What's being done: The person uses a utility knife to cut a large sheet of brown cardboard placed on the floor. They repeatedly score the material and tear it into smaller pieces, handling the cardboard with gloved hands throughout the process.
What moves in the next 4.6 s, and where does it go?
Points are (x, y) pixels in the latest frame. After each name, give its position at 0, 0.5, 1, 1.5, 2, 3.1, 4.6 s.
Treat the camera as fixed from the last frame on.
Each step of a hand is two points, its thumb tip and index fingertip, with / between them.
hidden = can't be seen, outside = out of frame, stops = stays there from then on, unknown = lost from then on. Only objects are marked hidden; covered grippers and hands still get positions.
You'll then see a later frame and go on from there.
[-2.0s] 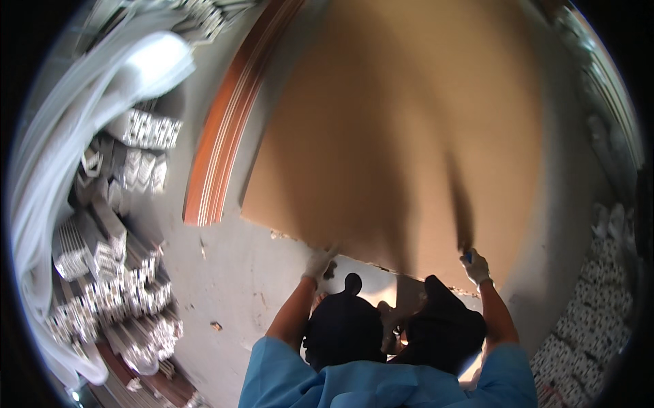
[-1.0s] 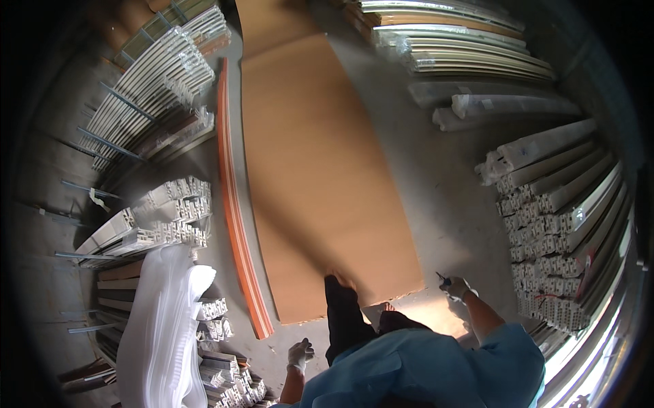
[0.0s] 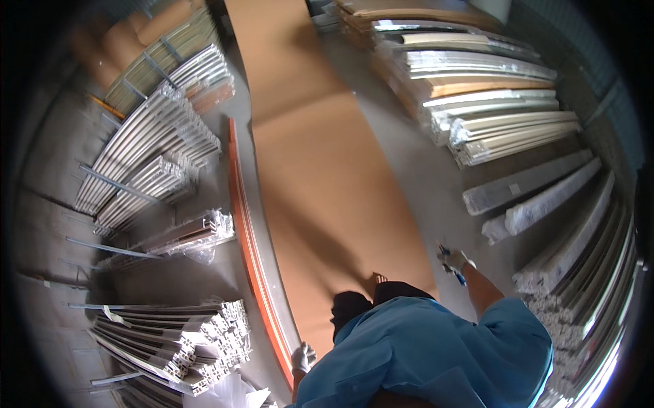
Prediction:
blue utility knife: (452, 265) (363, 165) (344, 107) (334, 86) (360, 95) (369, 98) (258, 132)
left hand: (302, 342)/(308, 346) (256, 256)/(261, 259) (277, 138)/(282, 139) (274, 111)/(277, 113) (249, 138)/(245, 143) (248, 140)/(244, 145) (258, 137)/(255, 138)
right hand: (439, 257)/(442, 262) (357, 170)/(362, 169) (327, 110)/(332, 114) (322, 90)/(326, 93) (354, 91)/(357, 94) (363, 93)/(367, 95) (261, 131)/(261, 131)

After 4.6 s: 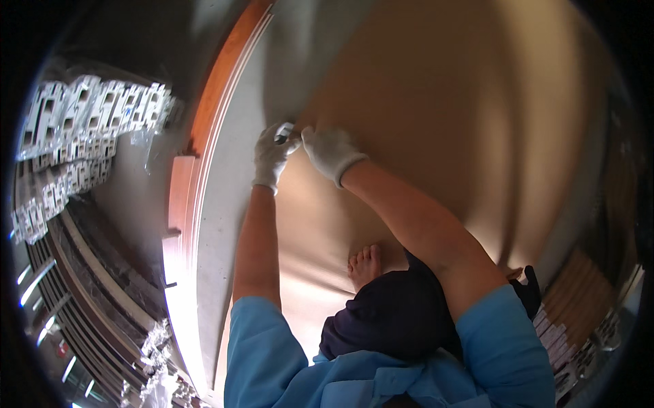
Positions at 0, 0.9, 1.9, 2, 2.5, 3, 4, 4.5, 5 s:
blue utility knife: (305, 139) (427, 209) (523, 282) (556, 320) (546, 251) (586, 274) (465, 217) (471, 199) (472, 212)
large brown cardboard sheet: (439, 122) (439, 122) (439, 122) (439, 122) (449, 117) (464, 118) (474, 95) (465, 97) (452, 95)
long silver metal strip: hidden hidden hidden hidden (473, 242) (473, 242) (419, 198) (438, 180) (429, 186)
left hand: (297, 139)/(290, 126) (417, 180)/(423, 160) (406, 170)/(411, 153) (405, 171)/(409, 154) (419, 191)/(418, 157) (424, 184)/(435, 163) (467, 126)/(473, 120) (457, 128)/(463, 124) (453, 129)/(459, 126)
right hand: (318, 148)/(318, 141) (430, 223)/(431, 214) (526, 288)/(527, 279) (543, 296)/(547, 293) (540, 244)/(536, 252) (599, 248)/(592, 250) (461, 222)/(459, 210) (468, 203)/(467, 194) (460, 212)/(465, 199)

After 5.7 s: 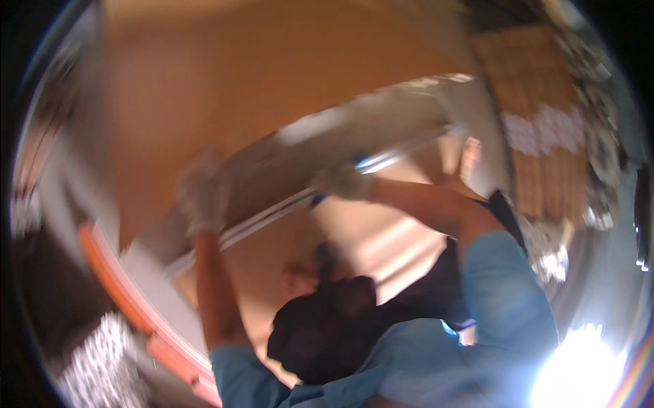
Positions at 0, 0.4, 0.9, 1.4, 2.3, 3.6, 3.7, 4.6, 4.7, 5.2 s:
blue utility knife: (337, 184) (331, 182) (342, 183) (343, 181) (388, 131) hidden hidden hidden hidden hidden
large brown cardboard sheet: (255, 76) (253, 39) (230, 93) (229, 91) (258, 44) hidden hidden hidden hidden hidden
long silver metal strip: (317, 192) (331, 182) (303, 205) (300, 203) (332, 190) (332, 190) hidden hidden hidden hidden
left hand: (216, 168)/(214, 150) (208, 166)/(208, 147) (230, 162)/(228, 155) (234, 160)/(232, 151) (217, 190)/(205, 162) unknown
right hand: (323, 191)/(325, 190) (321, 189)/(317, 186) (329, 198)/(325, 184) (333, 194)/(328, 177) (382, 73)/(368, 89) unknown

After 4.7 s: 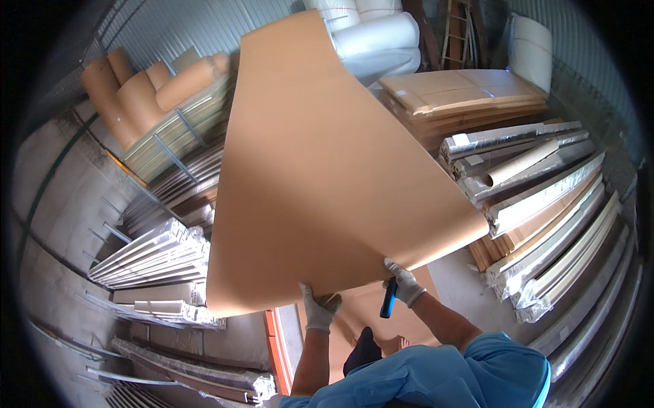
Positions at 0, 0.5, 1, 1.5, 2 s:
blue utility knife: (389, 296) (381, 355) outside outside outside
large brown cardboard sheet: (312, 178) (272, 249) (291, 362) outside outside
left hand: (301, 283)/(323, 281) (293, 332)/(298, 322) outside/(331, 395) outside outside
right hand: (386, 260)/(385, 264) (385, 318)/(383, 320) (422, 389)/(417, 392) outside outside

